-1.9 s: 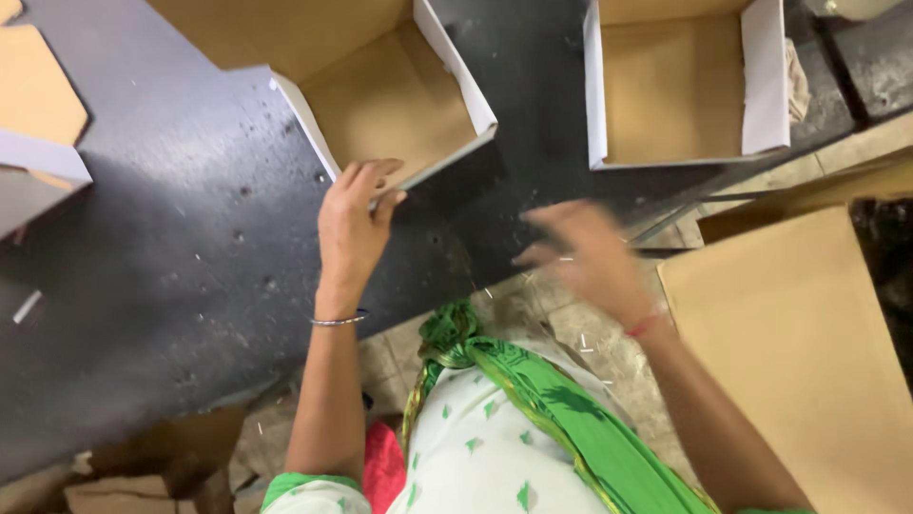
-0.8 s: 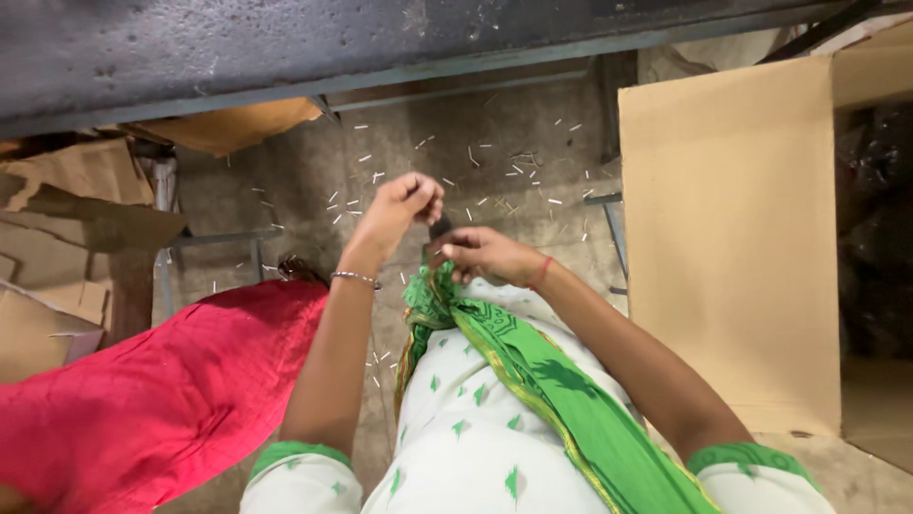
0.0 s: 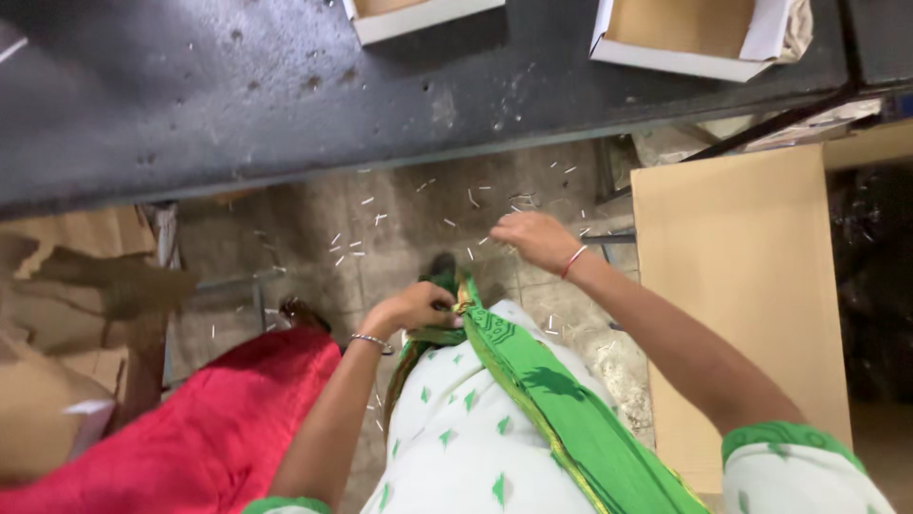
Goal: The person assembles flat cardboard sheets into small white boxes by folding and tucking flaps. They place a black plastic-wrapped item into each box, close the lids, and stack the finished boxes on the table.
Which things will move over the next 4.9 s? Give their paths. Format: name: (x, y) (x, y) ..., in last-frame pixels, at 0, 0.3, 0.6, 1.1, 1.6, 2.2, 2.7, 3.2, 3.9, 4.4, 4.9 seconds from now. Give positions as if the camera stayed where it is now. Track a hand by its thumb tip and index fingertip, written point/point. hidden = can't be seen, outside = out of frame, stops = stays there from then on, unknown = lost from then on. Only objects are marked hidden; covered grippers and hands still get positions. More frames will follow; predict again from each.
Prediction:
white cardboard box with brown interior: (421, 7) (421, 7) (421, 7) (421, 7) (421, 7) (421, 7) (421, 7) (421, 7) (421, 7) (421, 7) outside
round black plastic-wrapped item: hidden hidden hidden hidden hidden (803, 285) (806, 278) (885, 316) outside outside outside
left hand: (459, 322)/(452, 309) (423, 285)/(419, 276) (403, 258)/(394, 247) (429, 215)/(445, 220) (454, 241)/(465, 263) (462, 269)/(446, 272) unknown
right hand: (503, 234)/(493, 233) (574, 159)/(569, 147) (595, 162)/(599, 156) (574, 149)/(569, 146) (584, 224)/(563, 217) outside/(911, 326) (789, 264)/(787, 281) (898, 299)/outside outside outside outside

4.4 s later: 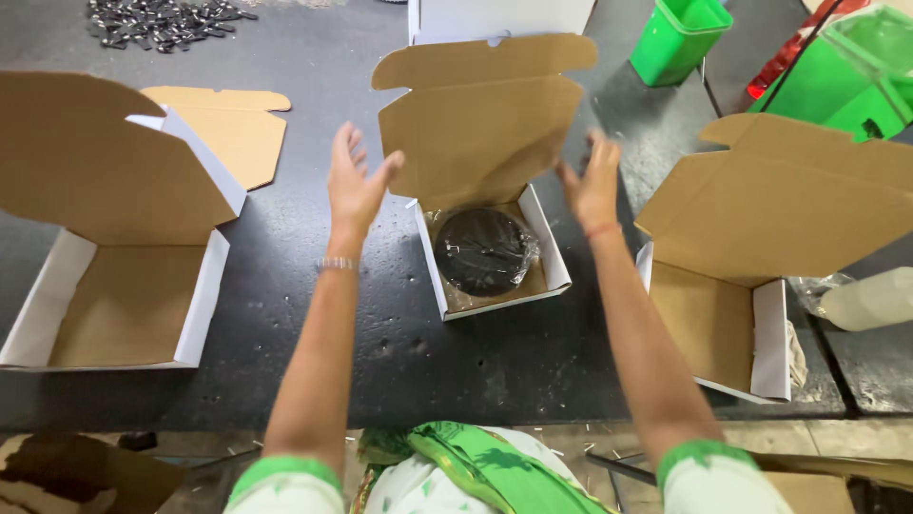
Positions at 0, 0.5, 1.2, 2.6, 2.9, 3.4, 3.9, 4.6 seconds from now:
white cardboard box with brown interior: (485, 243) (476, 254) (473, 266) (479, 216) stops
left hand: (402, 159)/(353, 125) (420, 216)/(413, 173) (430, 333)/(424, 286) (404, 151)/(397, 162) (407, 157)/(402, 163) (405, 158)/(401, 167) (404, 152)/(398, 161) (398, 207)/(402, 152)
right hand: (550, 161)/(582, 129) (555, 217)/(548, 184) (536, 327)/(533, 273) (569, 169)/(567, 161) (571, 179)/(571, 162) (573, 181)/(570, 167) stops

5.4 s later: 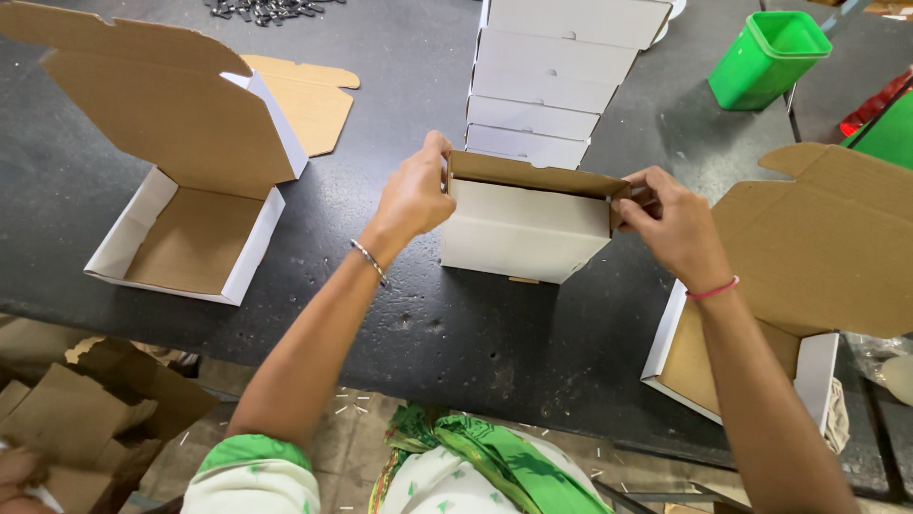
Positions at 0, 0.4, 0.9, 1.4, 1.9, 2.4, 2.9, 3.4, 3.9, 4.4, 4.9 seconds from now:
left hand: (440, 194)/(444, 154) (437, 199)/(434, 186) (425, 207)/(439, 197) (454, 183)/(437, 193) (441, 186)/(428, 195) (447, 174)/(438, 180) (449, 183)/(439, 189) (456, 245)/(448, 146) (456, 227)/(455, 161) (453, 225)/(445, 198) (443, 229)/(430, 185)
right hand: (620, 201)/(624, 189) (620, 201)/(623, 189) (622, 197)/(626, 186) (621, 197)/(626, 186) (623, 193)/(625, 181) (623, 193)/(627, 183) (622, 194)/(625, 185) (615, 210)/(624, 180) (597, 233)/(626, 171) (459, 197)/(443, 196) (464, 197)/(444, 199)

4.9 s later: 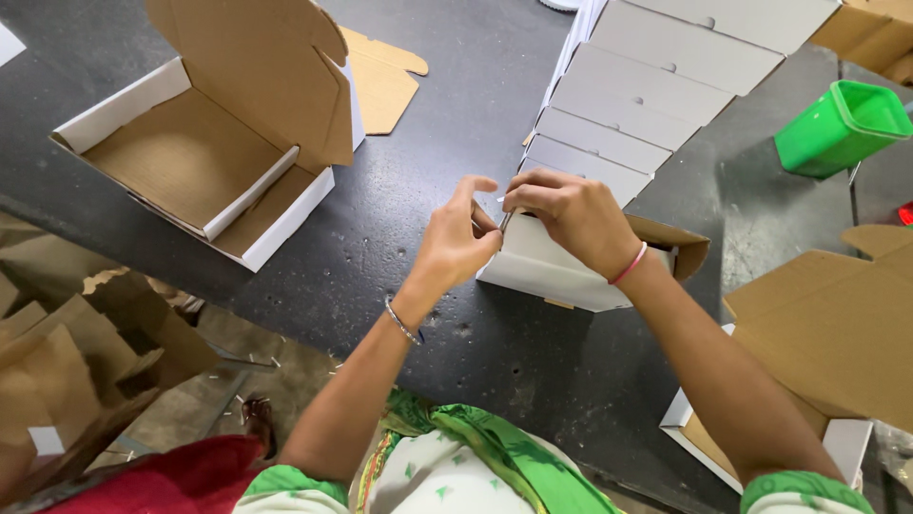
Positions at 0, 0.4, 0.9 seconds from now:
left hand: (494, 234)/(490, 188) (494, 232)/(482, 179) (493, 222)/(513, 183)
right hand: (528, 207)/(508, 205) (530, 220)/(509, 217) (606, 219)/(605, 178)

